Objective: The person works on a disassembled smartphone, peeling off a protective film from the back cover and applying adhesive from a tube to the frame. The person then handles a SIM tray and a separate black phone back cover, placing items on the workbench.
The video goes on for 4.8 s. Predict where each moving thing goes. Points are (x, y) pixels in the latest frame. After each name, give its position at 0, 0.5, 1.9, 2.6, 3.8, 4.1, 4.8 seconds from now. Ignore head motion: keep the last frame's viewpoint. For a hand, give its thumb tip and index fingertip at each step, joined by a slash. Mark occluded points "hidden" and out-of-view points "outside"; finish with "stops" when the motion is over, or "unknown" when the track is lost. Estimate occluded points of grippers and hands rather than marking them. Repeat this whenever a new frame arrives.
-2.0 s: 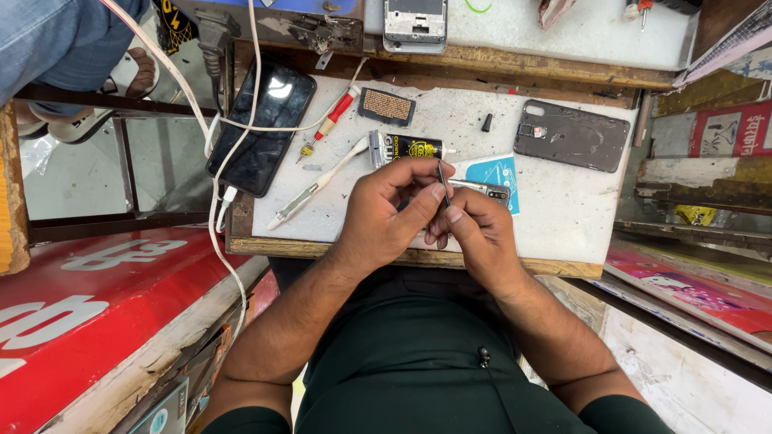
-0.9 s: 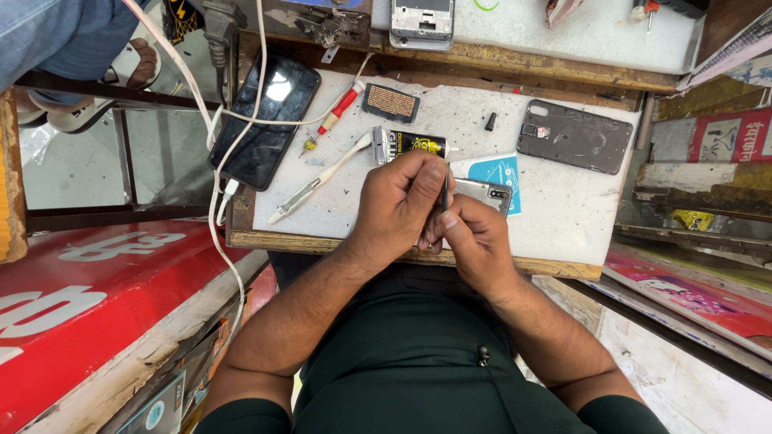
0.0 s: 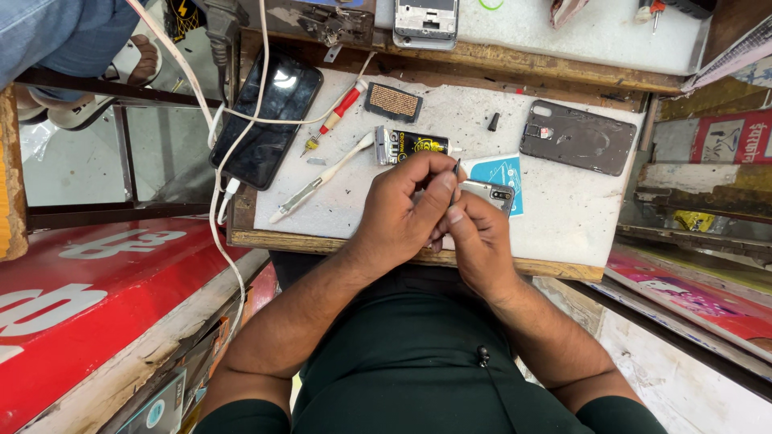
smartphone with blue screen and exposed silver back: (470, 190) (470, 190) (449, 203) (466, 207) (459, 193) (451, 191) (451, 195)
thin dark plastic strip: (456, 176) (440, 194) (426, 194) (446, 200) (441, 194) (433, 190) hidden
left hand: (451, 180)/(458, 178) (427, 186)/(426, 163) (406, 204)/(406, 192) (423, 199)/(425, 187) (424, 198)/(423, 175) (402, 186)/(404, 172) (417, 189)/(418, 180)
right hand: (454, 210)/(442, 228) (457, 214)/(450, 236) (461, 230)/(478, 175) (470, 221)/(476, 203) (468, 198)/(466, 191) (471, 196)/(468, 189) (461, 203)/(463, 188)

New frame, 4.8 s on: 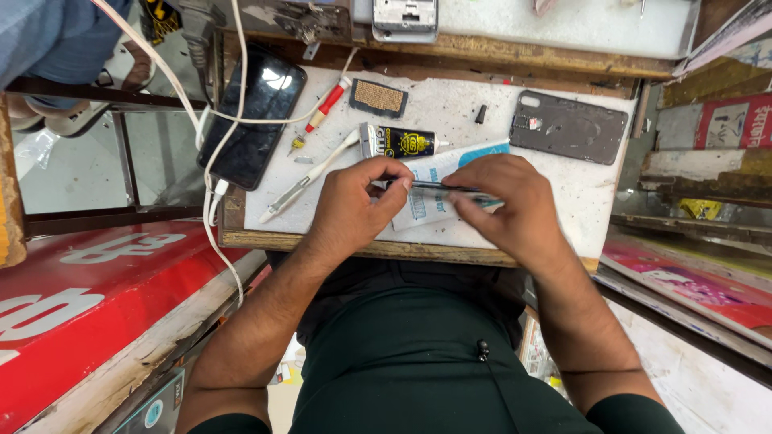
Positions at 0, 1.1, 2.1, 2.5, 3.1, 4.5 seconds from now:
smartphone with blue screen and exposed silver back: (439, 189) (436, 184) (464, 192) (469, 193) (419, 184) (335, 187)
left hand: (409, 185)/(410, 175) (421, 184)/(420, 172) (424, 237)/(420, 198) (423, 198)/(443, 184) (411, 210)/(416, 177) (354, 208)/(339, 173)
right hand: (454, 197)/(455, 182) (448, 190)/(454, 182) (477, 214)/(483, 219) (489, 203)/(505, 210) (451, 214)/(445, 176) (497, 151)/(497, 142)

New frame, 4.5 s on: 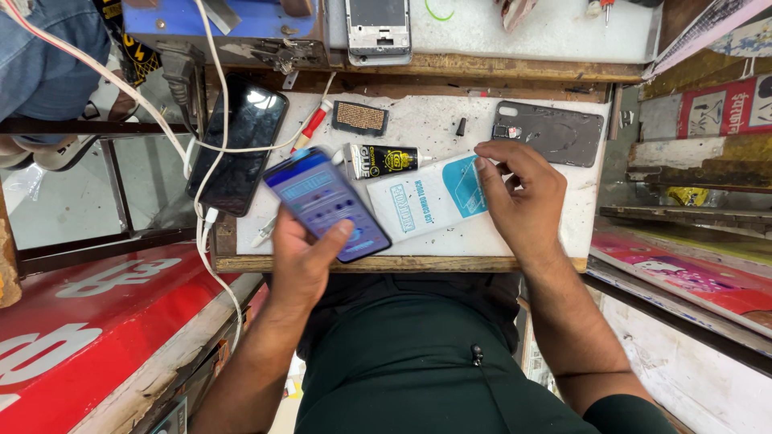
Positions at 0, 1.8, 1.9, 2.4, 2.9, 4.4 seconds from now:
smartphone with blue screen and exposed silver back: (326, 205) (322, 221) (325, 229) (380, 237) (363, 199) (334, 213)
green rubber band: hidden hidden (612, 14) hidden hidden (374, 217)
left hand: (346, 224)/(329, 191) (330, 232)/(317, 190) (334, 241)/(329, 199) (388, 251)/(406, 210) (368, 208)/(373, 172) (346, 216)/(330, 171)

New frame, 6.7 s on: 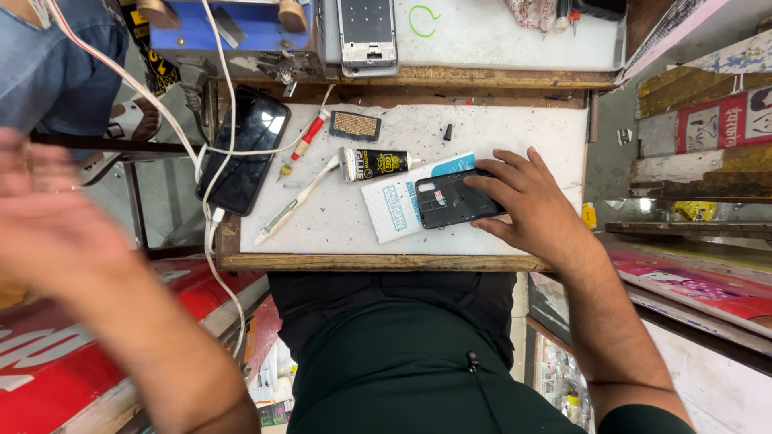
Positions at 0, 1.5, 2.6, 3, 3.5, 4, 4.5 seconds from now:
black phone back cover: (461, 198) (454, 194) (427, 173) (426, 152) (419, 152) stops
small SIM tray: (434, 198) (421, 195) (377, 158) stops
left hand: (69, 153)/(55, 136) (414, 233)/(413, 174) (406, 198)/(401, 173) (412, 187)/(412, 183) (407, 184)/(410, 170) (410, 178)/(411, 174) (411, 178)/(411, 176)
right hand: (476, 229)/(466, 180) (500, 193)/(518, 162) (468, 170)/(484, 126) (442, 187)/(435, 170) (437, 187)/(426, 168) (438, 179)/(424, 182) (440, 188)/(433, 190)

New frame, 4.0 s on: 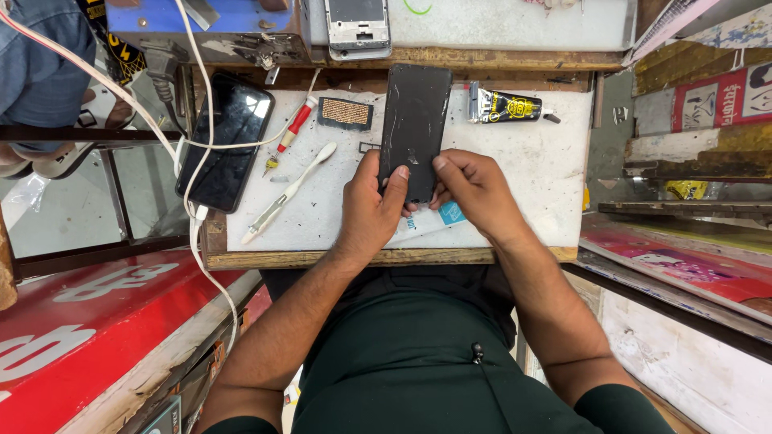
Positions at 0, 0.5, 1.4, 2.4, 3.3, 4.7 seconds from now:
black phone back cover: (415, 134) (415, 133) (416, 133) (395, 129) (377, 134) (416, 130)
left hand: (405, 167)/(406, 163) (406, 167)/(406, 165) (409, 171)/(403, 156) (402, 170)/(397, 167) (412, 178)/(418, 179) (424, 175)/(421, 162)
right hand: (434, 167)/(420, 170) (436, 176)/(429, 178) (436, 173)/(433, 182) (482, 152)/(486, 147) (427, 172)/(422, 181) (436, 175)/(439, 164)

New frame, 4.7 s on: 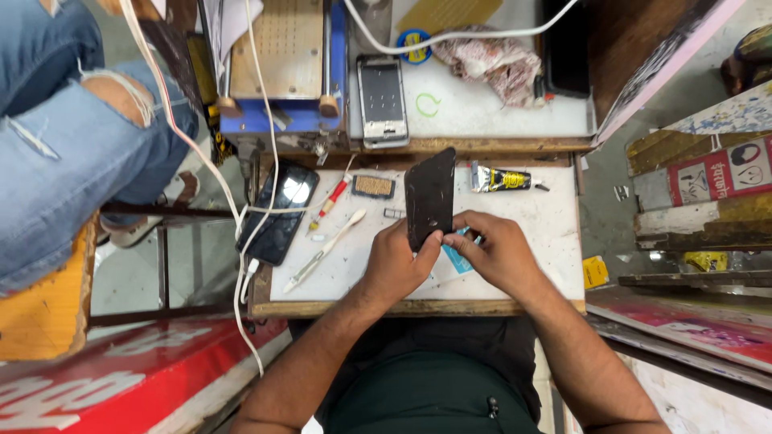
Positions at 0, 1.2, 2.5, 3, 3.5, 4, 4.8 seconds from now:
black phone back cover: (429, 199) (379, 190) (380, 198) stops
left hand: (438, 236)/(434, 225) (418, 217)/(422, 229) (421, 221)/(428, 236) (423, 224)/(425, 242) (424, 226)/(425, 244) (424, 225)/(427, 239) (419, 225)/(425, 238)
right hand: (449, 237)/(451, 227) (431, 227)/(430, 230) (438, 219)/(434, 230) (439, 223)/(437, 227) (442, 217)/(439, 219) (446, 203)/(436, 213) (450, 236)/(445, 231)

